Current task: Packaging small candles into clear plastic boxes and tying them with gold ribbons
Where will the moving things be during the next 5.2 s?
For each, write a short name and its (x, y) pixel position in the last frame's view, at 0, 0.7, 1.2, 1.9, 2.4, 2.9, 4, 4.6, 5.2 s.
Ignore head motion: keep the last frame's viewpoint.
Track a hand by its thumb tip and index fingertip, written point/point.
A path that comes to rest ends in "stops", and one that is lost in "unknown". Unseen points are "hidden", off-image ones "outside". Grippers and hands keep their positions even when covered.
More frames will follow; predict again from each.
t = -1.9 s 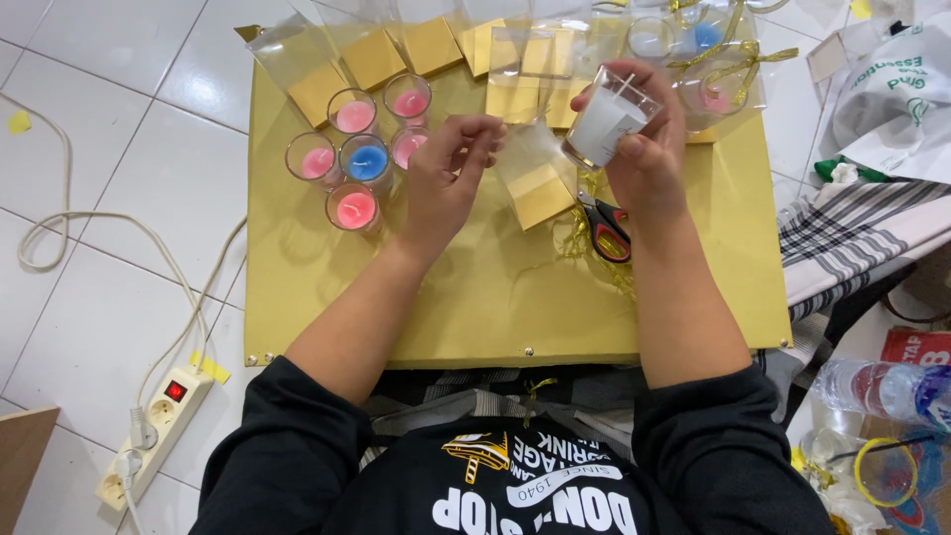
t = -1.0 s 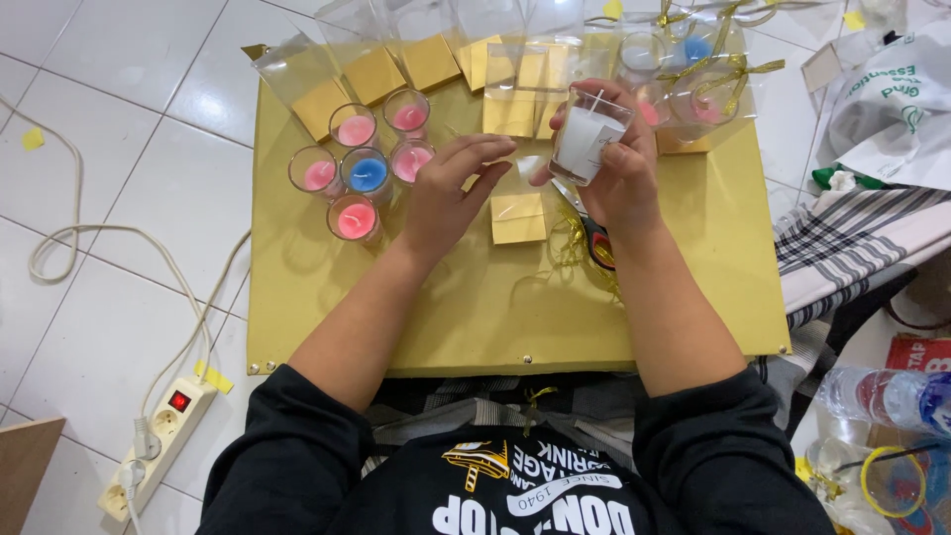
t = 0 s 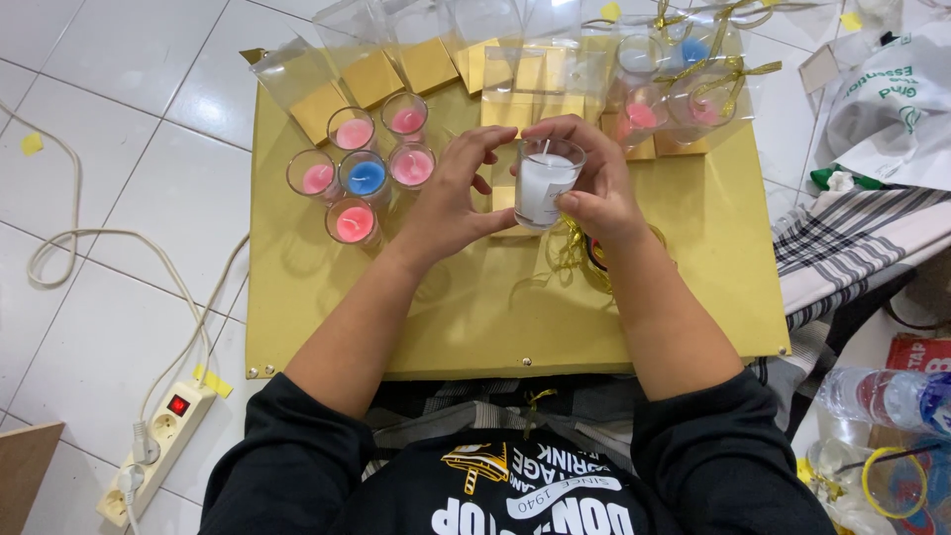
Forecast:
white candle in glass: (544, 183) (545, 169) (533, 180) (552, 165) (564, 152) (563, 155) (538, 149) (520, 169) (526, 182)
clear plastic box with gold base: (507, 205) (515, 216) (514, 225) (517, 208) (517, 208) (509, 198) (516, 191) stops
left hand: (528, 214)/(514, 132) (535, 218)/(529, 158) (515, 219)/(527, 168) (500, 201)/(509, 198) (500, 198)/(498, 182) (486, 169)/(492, 173) (513, 218)/(506, 145) (513, 219)/(499, 149) (517, 219)/(503, 152)
right hand: (555, 209)/(526, 133) (542, 205)/(552, 109) (520, 222)/(540, 131) (538, 198)/(561, 115) (564, 189)/(562, 101) (561, 188)/(563, 105) (556, 184)/(521, 123) (544, 196)/(521, 142) (564, 199)/(513, 150)

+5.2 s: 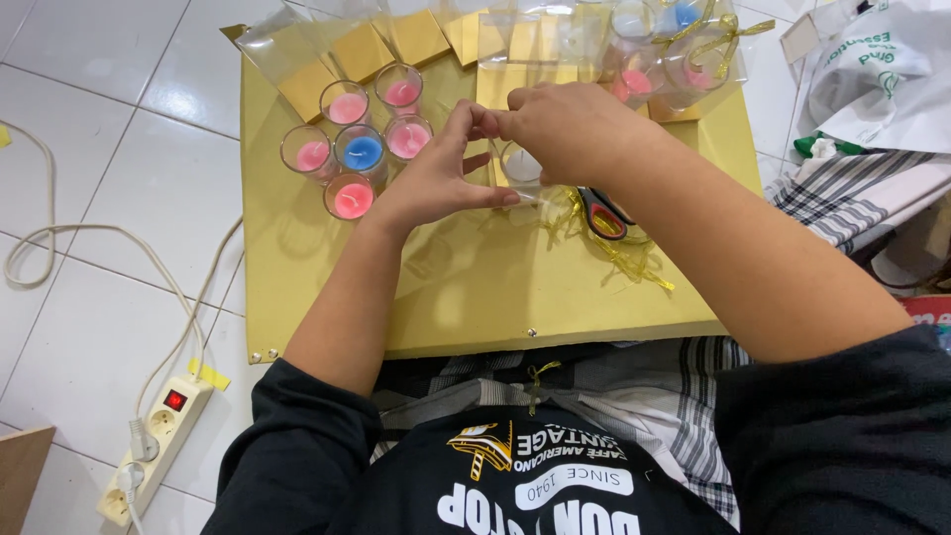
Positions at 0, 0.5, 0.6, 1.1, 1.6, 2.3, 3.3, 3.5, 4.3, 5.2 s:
red and black scissors: (597, 210) (597, 210) (597, 210) (597, 210) (597, 210) (597, 210) hidden hidden (590, 198) (601, 190)
left hand: (513, 202)/(497, 134) (509, 206)/(499, 131) (508, 206)/(498, 133) (512, 206)/(506, 133) (518, 216)/(509, 122) (511, 204)/(506, 126) (511, 172)/(505, 158) (507, 167)/(500, 162) (560, 239)/(589, 229) (535, 184)/(541, 187)
right hand: (559, 180)/(507, 132) (543, 183)/(507, 132) (545, 188)/(521, 144) (539, 166)/(519, 137) (533, 153)/(543, 112) (549, 224)/(533, 163) (529, 167)/(543, 160) (525, 167)/(549, 155) (583, 197)/(583, 172) (594, 195)/(581, 156)

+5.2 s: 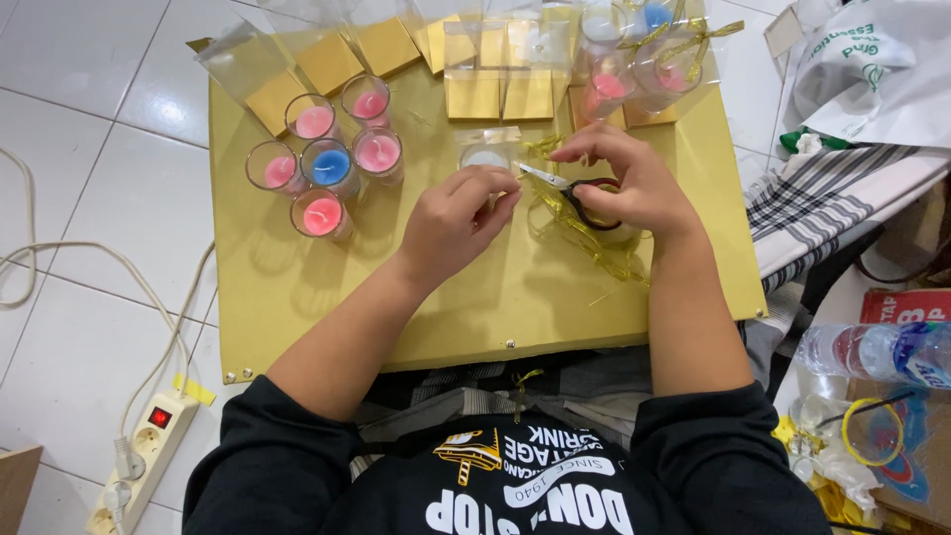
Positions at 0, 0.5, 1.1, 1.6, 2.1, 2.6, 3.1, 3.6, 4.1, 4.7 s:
red and black scissors: (576, 192) (573, 192) (573, 192) (573, 192) (562, 186) (571, 159) (589, 170) (623, 165) (574, 169) (578, 184)
short gold ribbon: (532, 155) (536, 152) (530, 145) (502, 233) (471, 245) (458, 249) stops
long gold ribbon: hidden hidden hidden hidden hidden (561, 206) (551, 179) (512, 155) stops
left hand: (509, 188)/(515, 190) (488, 184)/(489, 179) (474, 188)/(486, 167) (458, 255)/(468, 258) (431, 245)/(437, 246) (483, 233)/(490, 225) (562, 239)/(577, 204) (483, 193)/(498, 150) (429, 169)/(464, 125) (429, 173)/(471, 136)
right hand: (572, 196)/(557, 157) (573, 172)/(562, 122) (598, 93)/(607, 100) (568, 165)/(578, 163) (554, 211)/(557, 172) (576, 177)/(568, 151) (584, 167)/(576, 143) (585, 167)/(587, 146) (563, 183)/(553, 149) (526, 196)/(525, 162)

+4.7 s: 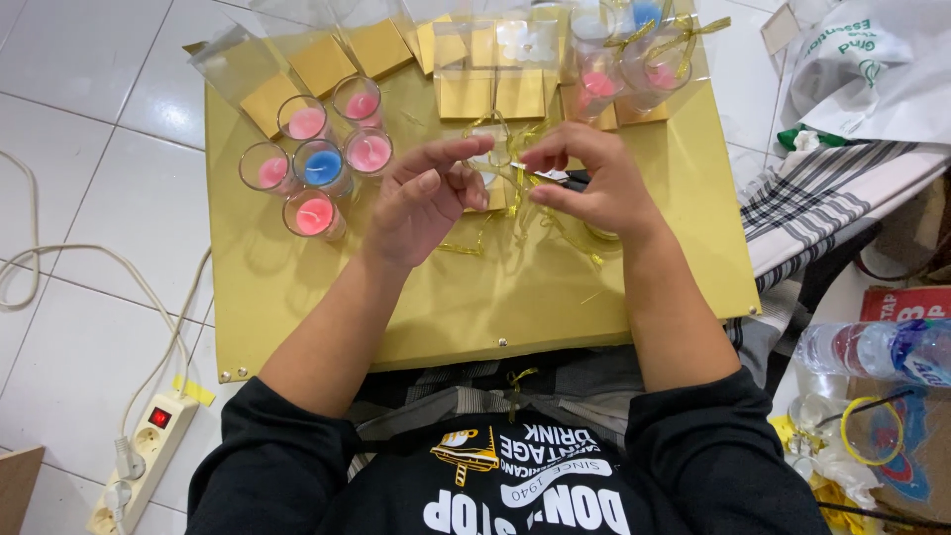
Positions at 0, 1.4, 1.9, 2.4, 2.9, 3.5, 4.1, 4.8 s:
short gold ribbon: (461, 248) (461, 248) (461, 248) (464, 251) (467, 253) (442, 259) stops
long gold ribbon: (514, 163) (514, 139) (527, 151) (559, 138) (582, 118) (530, 141) (493, 185) (466, 137)
left hand: (428, 176)/(470, 139) (393, 141)/(398, 92) (419, 188)/(474, 166) (466, 255)/(460, 267) (455, 256)/(471, 249) (469, 201)/(479, 188) (471, 177)/(468, 166) (328, 103)/(334, 113)
right hand: (524, 199)/(524, 165) (554, 137)/(549, 123) (531, 169)/(525, 124) (590, 128)/(607, 67) (635, 93)/(672, 38) (538, 150)/(547, 100) (500, 181)/(467, 136) (559, 165)/(552, 155)

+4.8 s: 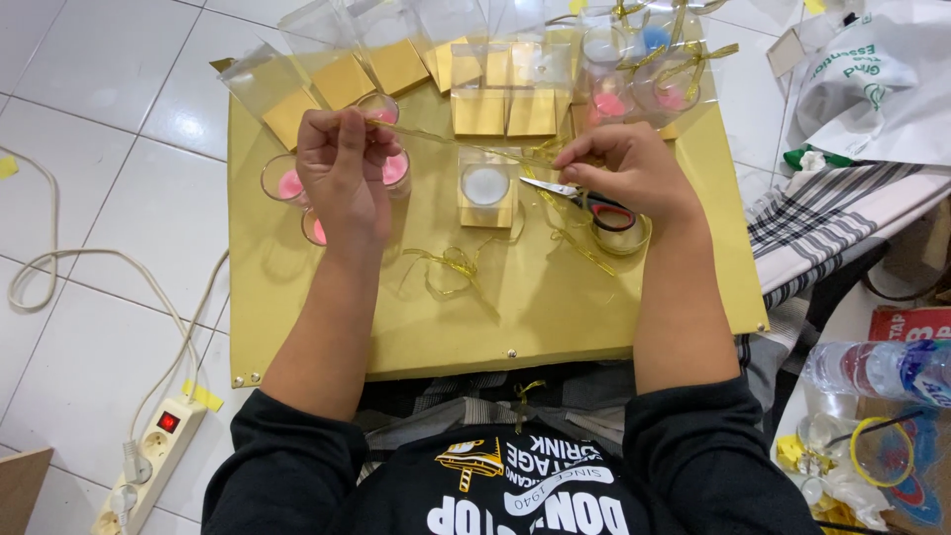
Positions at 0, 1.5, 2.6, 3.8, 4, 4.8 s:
red and black scissors: (585, 198) (585, 198) (583, 195) (550, 158) (548, 171) (529, 203)
long gold ribbon: (475, 147) (504, 147) (543, 154) (512, 156) stops
left hand: (344, 113)/(349, 123) (407, 137)/(375, 127) (472, 158)/(456, 154) (481, 169)/(470, 161) (477, 164)/(464, 158) (485, 167)/(471, 160)
right hand: (567, 175)/(560, 165) (612, 127)/(622, 124) (613, 217)/(615, 182) (573, 189)/(568, 128) (547, 222)/(549, 149) (528, 244)/(536, 192)

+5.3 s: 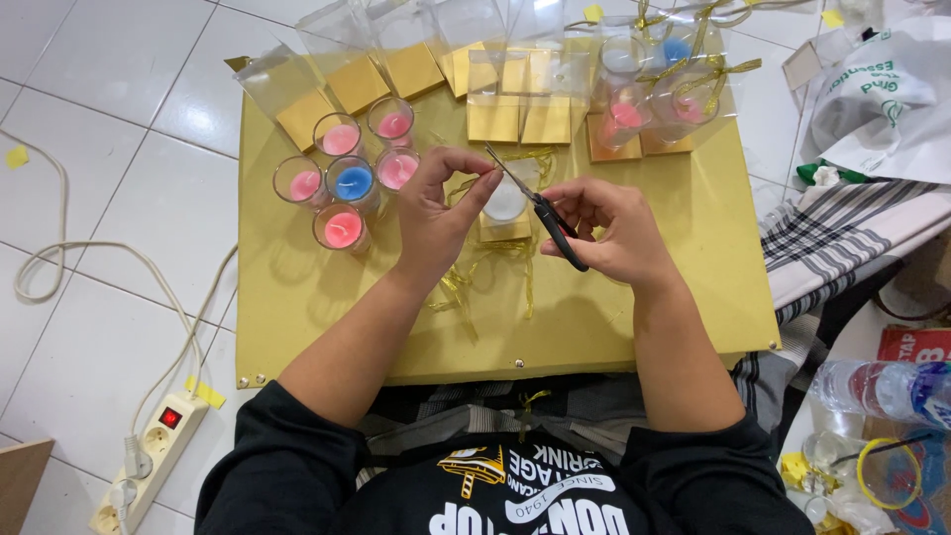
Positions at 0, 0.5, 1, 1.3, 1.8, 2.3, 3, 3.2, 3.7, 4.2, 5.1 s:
clear plastic box with gold base: (505, 208) (505, 208) (505, 208) (505, 208) (502, 211) (491, 209) (478, 201) (478, 201) (478, 201) (478, 201) (486, 208)
red and black scissors: (542, 208) (541, 207) (601, 179) (599, 197) hidden hidden (558, 174) stops
short gold ribbon: (453, 284) (453, 284) (453, 284) (453, 284) (453, 284) (453, 284) (447, 297) (443, 293) (430, 217) (430, 217) hidden
long gold ribbon: (532, 166) (532, 166) (546, 178) (546, 178) (531, 216) (558, 209) (555, 185) (552, 235) (563, 246) (555, 264) (555, 264)
left hand: (503, 175)/(489, 168) (501, 177)/(487, 167) (457, 151)/(471, 149) (512, 193)/(504, 155) (494, 177)/(495, 171) (472, 161)/(476, 160) (480, 278)/(476, 255) (435, 301)/(451, 272) (511, 271)/(564, 223) (470, 217)/(453, 154) (475, 164)/(470, 102)
right hand: (541, 248)/(549, 199) (542, 246)/(551, 203) (619, 217)/(628, 191) (620, 221)/(631, 215) (548, 212)/(524, 154) (544, 182)/(542, 181) (577, 174)/(576, 158) (578, 207)/(572, 195) (583, 220)/(559, 206) (531, 196)/(496, 134) (480, 149)/(484, 144)

